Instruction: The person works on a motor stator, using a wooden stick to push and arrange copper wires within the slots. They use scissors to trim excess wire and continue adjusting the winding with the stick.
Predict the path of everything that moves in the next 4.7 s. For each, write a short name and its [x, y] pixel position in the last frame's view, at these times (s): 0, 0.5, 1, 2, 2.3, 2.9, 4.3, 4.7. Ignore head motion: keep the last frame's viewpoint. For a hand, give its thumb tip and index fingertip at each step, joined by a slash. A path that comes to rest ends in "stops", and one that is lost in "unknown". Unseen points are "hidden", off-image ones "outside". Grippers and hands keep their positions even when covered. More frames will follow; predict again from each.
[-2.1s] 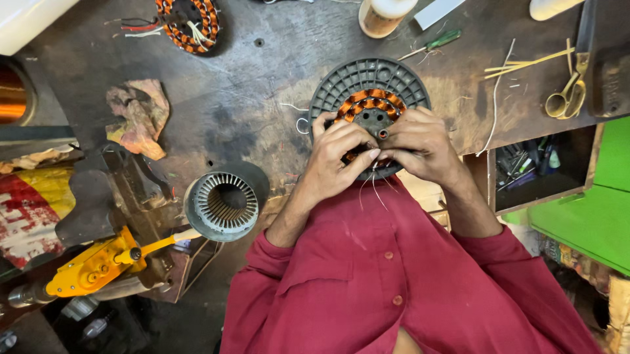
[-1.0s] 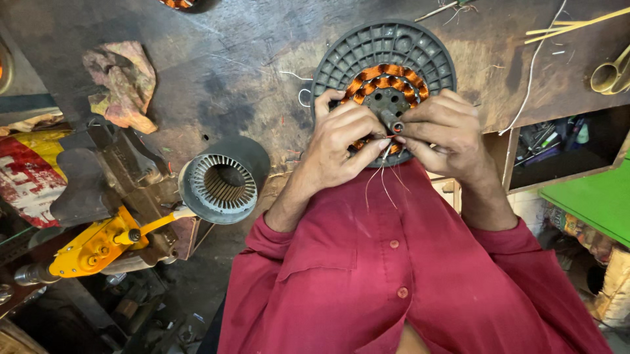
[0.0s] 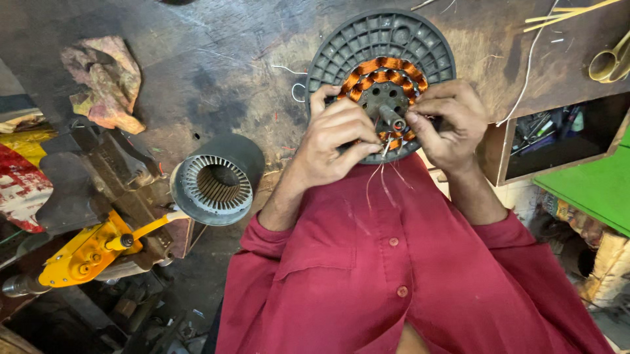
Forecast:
brass-handled scissors: [615, 59] [615, 59] [615, 59] [615, 59] [615, 59] outside [511, 142] [554, 163]
bunch of long pale yellow sleeve sticks: [571, 15] [571, 15] [571, 15] [592, 37] [554, 50] [474, 59] [511, 71] [546, 75]
left hand: [379, 149]/[375, 148] [371, 144]/[367, 142] [374, 134]/[372, 130] [507, 175]/[520, 163] [464, 102]/[471, 95] [445, 104]/[444, 106] [461, 106]/[459, 104] [491, 99]/[492, 94]
right hand: [405, 110]/[415, 103] [408, 117]/[415, 112] [407, 138]/[407, 144] [584, 53]/[587, 35] [510, 111]/[507, 90] [607, 93]/[607, 103] [506, 173]/[506, 174] [548, 193]/[546, 189]

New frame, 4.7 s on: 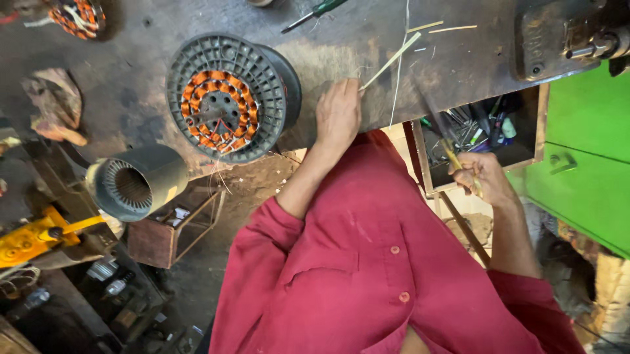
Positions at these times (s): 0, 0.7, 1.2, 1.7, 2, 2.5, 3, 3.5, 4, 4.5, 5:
brass-handled scissors: [446, 144] [395, 129] [401, 126] [411, 112] [418, 61] [450, 19] stops
bunch of long pale yellow sleeve sticks: [391, 61] [393, 84] [401, 80] [399, 41] stops
short pale sleeve stick: hidden hidden hidden hidden hidden hidden [286, 157] [228, 126] [247, 109] [266, 94] [283, 71]
left hand: [356, 87]/[354, 83] [363, 111]/[370, 108] [368, 106]/[376, 101] [373, 113]/[380, 106] [301, 335]/[327, 321] [212, 330]/[216, 320] [229, 189]/[213, 176] [210, 133]/[208, 100] [213, 124]/[217, 110] [246, 120]/[236, 109] [250, 113]/[243, 104]
right hand: [449, 174]/[449, 171] [410, 157]/[417, 154] [414, 151]/[417, 148] [408, 137]/[415, 129] [403, 103]/[408, 75] [319, 147]/[316, 122] [280, 156]/[288, 149] [237, 143]/[226, 136] [252, 129]/[245, 122] [260, 114]/[264, 109] [284, 77]/[288, 51]

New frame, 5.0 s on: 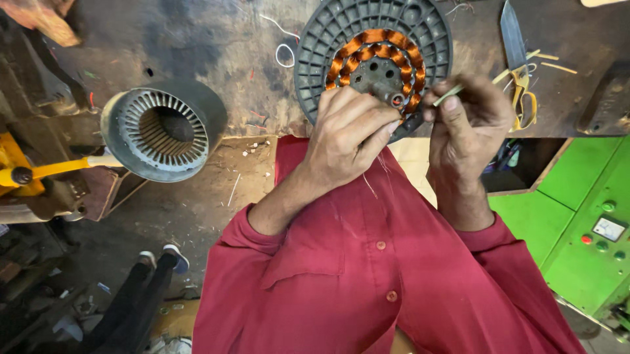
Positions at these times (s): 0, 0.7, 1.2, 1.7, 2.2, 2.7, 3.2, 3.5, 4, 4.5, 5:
short pale sleeve stick: [448, 94] [443, 105] [450, 105] [448, 106] [446, 104] [442, 106] [437, 110] [437, 110] [429, 118] [428, 114] [434, 118]
left hand: [395, 126]/[395, 115] [397, 126]/[399, 113] [394, 126]/[399, 111] [393, 125]/[396, 111] [390, 123]/[392, 112] [393, 124]/[394, 113] [393, 123]/[393, 112] [395, 124]/[393, 112] [392, 127]/[389, 113] [381, 125]/[382, 120] [385, 125]/[379, 114]
right hand: [449, 102]/[466, 75] [442, 112]/[459, 92] [445, 111]/[469, 90] [442, 112]/[464, 98] [442, 108]/[464, 95] [438, 112]/[460, 96] [434, 117]/[454, 101] [434, 117]/[454, 101] [424, 124]/[448, 109] [420, 123]/[450, 94] [423, 127]/[454, 95]

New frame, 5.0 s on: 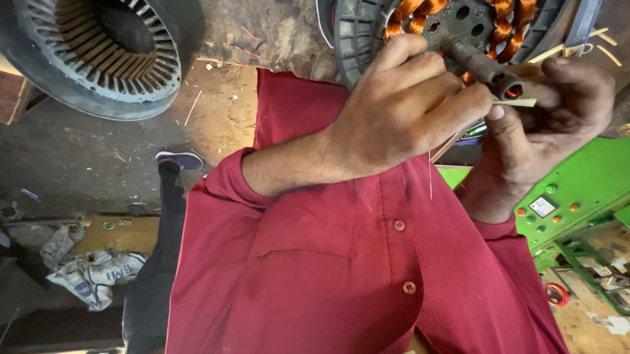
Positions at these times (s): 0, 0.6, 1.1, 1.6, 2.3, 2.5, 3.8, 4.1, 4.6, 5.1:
short pale sleeve stick: [516, 102] [539, 103] hidden hidden hidden hidden hidden hidden hidden hidden
short pale sleeve stick: hidden hidden hidden hidden hidden hidden [534, 92] [552, 91] [583, 81] [561, 94]
left hand: [474, 109]/[478, 94] [464, 106]/[482, 88] [474, 103]/[496, 84] [475, 100]/[500, 82] [463, 108]/[493, 88] [467, 103]/[490, 85] [451, 114]/[476, 97] [455, 108]/[482, 98] [459, 108]/[486, 100] [462, 107]/[481, 93]
right hand: [498, 113]/[558, 77] [511, 111]/[554, 93] [495, 96]/[551, 80] [500, 81]/[548, 73] [488, 115]/[509, 112] [504, 116]/[521, 117] [465, 110]/[484, 100] [480, 112]/[489, 108] [587, 96]/outside [541, 106]/[586, 86]

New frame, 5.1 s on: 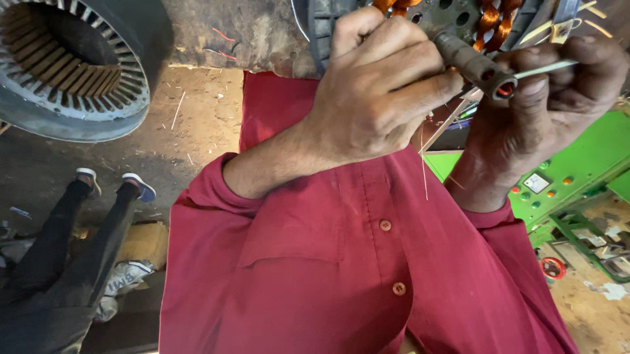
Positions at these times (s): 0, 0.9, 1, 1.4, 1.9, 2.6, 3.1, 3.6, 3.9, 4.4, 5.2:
short pale sleeve stick: [543, 69] [471, 80] [467, 85] [459, 82] [450, 77] [450, 76] [449, 76] hidden hidden hidden hidden
left hand: [443, 91]/[460, 76] [446, 88]/[460, 76] [445, 83]/[456, 72] [430, 90]/[450, 63] [388, 98]/[411, 82] [388, 108]/[429, 88] [392, 111]/[429, 95] [424, 97]/[436, 94] [423, 90]/[437, 93] [422, 101]/[433, 90] [417, 109]/[436, 100]
right hand: [526, 83]/[570, 59] [483, 85]/[510, 69] [473, 86]/[502, 68] [449, 80]/[473, 66] [453, 111]/[473, 115] [440, 132]/[465, 123] [425, 122]/[443, 112] [441, 113]/[475, 96] [443, 105]/[472, 102] [576, 154]/[603, 155] [516, 100]/[544, 82]

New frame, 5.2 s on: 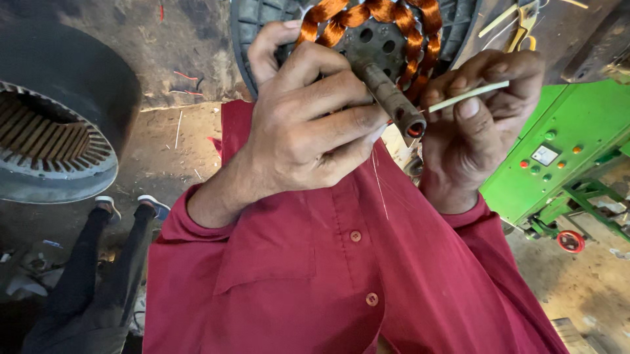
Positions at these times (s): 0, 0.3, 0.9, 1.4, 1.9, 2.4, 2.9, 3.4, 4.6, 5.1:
short pale sleeve stick: [469, 95] [461, 96] [450, 116] [426, 106] [402, 96] [380, 87] hidden hidden hidden hidden
short pale sleeve stick: hidden hidden hidden hidden hidden hidden hidden [467, 107] [452, 98] [446, 100]
left hand: [369, 126]/[382, 118] [369, 126]/[384, 116] [371, 118]/[385, 103] [367, 105]/[378, 104] [357, 106]/[374, 94] [336, 124]/[327, 96] [369, 117]/[367, 114] [379, 130]/[390, 121] [382, 139]/[389, 130] [378, 135]/[388, 121]
right hand: [469, 101]/[496, 78] [463, 101]/[495, 74] [435, 121]/[475, 100] [412, 102]/[439, 102] [396, 98]/[423, 115] [409, 141]/[427, 111] [449, 194]/[445, 181] [477, 108]/[511, 82] [465, 111]/[502, 69] [443, 118]/[470, 80]

